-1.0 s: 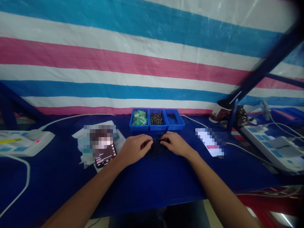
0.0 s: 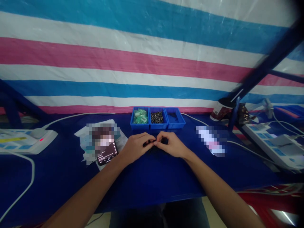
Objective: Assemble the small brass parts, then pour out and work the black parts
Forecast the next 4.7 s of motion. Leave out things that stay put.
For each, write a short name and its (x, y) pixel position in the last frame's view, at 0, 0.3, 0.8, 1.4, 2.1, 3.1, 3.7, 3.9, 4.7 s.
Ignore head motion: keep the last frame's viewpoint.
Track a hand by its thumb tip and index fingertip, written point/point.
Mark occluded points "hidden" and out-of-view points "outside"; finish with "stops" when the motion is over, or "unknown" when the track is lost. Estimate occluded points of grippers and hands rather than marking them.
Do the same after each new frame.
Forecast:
small black part: hidden hidden hidden hidden (160, 138) (155, 138) (155, 136) (156, 136) (169, 125)
right hand: (155, 144)/(157, 144) (154, 141)/(156, 141) (155, 142)/(152, 140) (175, 120)/(180, 116) (161, 139)/(160, 139) (154, 137)/(154, 142) (156, 135)/(157, 140) (156, 135)/(157, 141) (169, 124)/(171, 123)

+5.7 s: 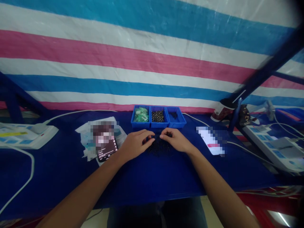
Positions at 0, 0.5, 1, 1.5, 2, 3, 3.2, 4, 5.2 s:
small black part: hidden hidden hidden hidden hidden (158, 138) (159, 138) (159, 125) hidden
right hand: (160, 136)/(161, 138) (155, 138)/(158, 140) (157, 139)/(154, 138) (159, 133)/(159, 142) unknown

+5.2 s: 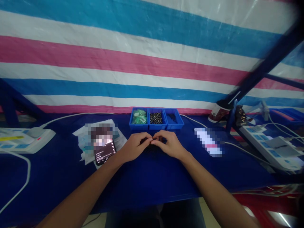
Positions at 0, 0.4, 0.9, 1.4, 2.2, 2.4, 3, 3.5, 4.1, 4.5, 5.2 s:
left hand: (152, 139)/(152, 143) (152, 138)/(155, 137) (152, 141)/(154, 141) (152, 142)/(155, 142) (151, 142)/(154, 141) (151, 141)/(153, 140) (147, 139)/(149, 138) stops
right hand: (153, 141)/(154, 141) (162, 129)/(162, 137) (166, 135)/(164, 134) (162, 139)/(161, 141) (173, 126)/(175, 126) (168, 133)/(167, 134) (154, 124)/(151, 124) (153, 124)/(152, 124) (159, 124)/(155, 125) unknown

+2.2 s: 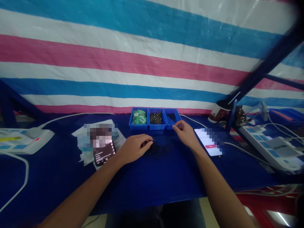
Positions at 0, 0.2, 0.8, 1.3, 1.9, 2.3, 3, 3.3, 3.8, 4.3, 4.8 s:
left hand: (151, 142)/(154, 141) (151, 141)/(153, 140) (147, 139)/(149, 138) (147, 138)/(148, 138) (146, 139)/(149, 138) (147, 139)/(149, 138) (147, 139)/(149, 138) (148, 140)/(150, 138) (150, 143)/(153, 141) (152, 143)/(154, 138) (154, 146)/(155, 141)
right hand: (173, 126)/(175, 126) (168, 133)/(167, 134) (154, 123)/(151, 124) (153, 124)/(152, 124) (158, 124)/(155, 125) unknown

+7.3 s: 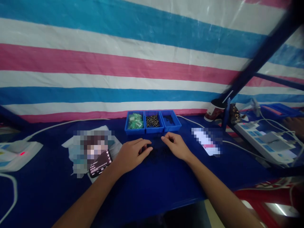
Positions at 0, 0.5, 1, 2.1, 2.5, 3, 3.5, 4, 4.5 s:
small black part: (162, 138) (155, 146) (170, 130) hidden hidden hidden hidden hidden hidden
small black part: hidden hidden hidden hidden hidden (163, 145) (160, 145) (154, 149) (154, 151)
left hand: (151, 149)/(152, 145) (153, 150)/(153, 150) (150, 148)/(151, 146) (148, 148)/(150, 146) (148, 147)/(150, 145) (148, 147)/(150, 145) (148, 148)/(150, 146) (152, 151)/(153, 149) (154, 154)/(154, 152)
right hand: (162, 137)/(167, 144) (156, 145)/(158, 149) (168, 131)/(170, 132) (169, 147)/(167, 147) (168, 147)/(166, 147) (163, 145)/(164, 146) (160, 145)/(162, 146) (156, 151)/(153, 150) (155, 150)/(155, 151)

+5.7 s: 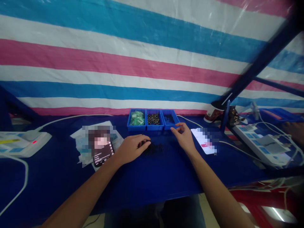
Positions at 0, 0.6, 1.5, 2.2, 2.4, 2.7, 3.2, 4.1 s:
small black part: hidden (162, 144) (154, 142) (153, 142) (155, 140) (170, 126) hidden hidden
left hand: (149, 143)/(150, 141) (150, 145)/(152, 143) (152, 146)/(155, 141) (152, 145)/(152, 143) (153, 148)/(152, 144) (151, 145)/(151, 144) (149, 144)/(151, 143) (153, 148)/(154, 146)
right hand: (172, 129)/(175, 125) (165, 146)/(161, 145) (153, 144)/(153, 146) (154, 141)/(153, 149) (156, 138)/(157, 147) (169, 127)/(169, 128) (175, 136)/(173, 134) (153, 146)/(155, 149)

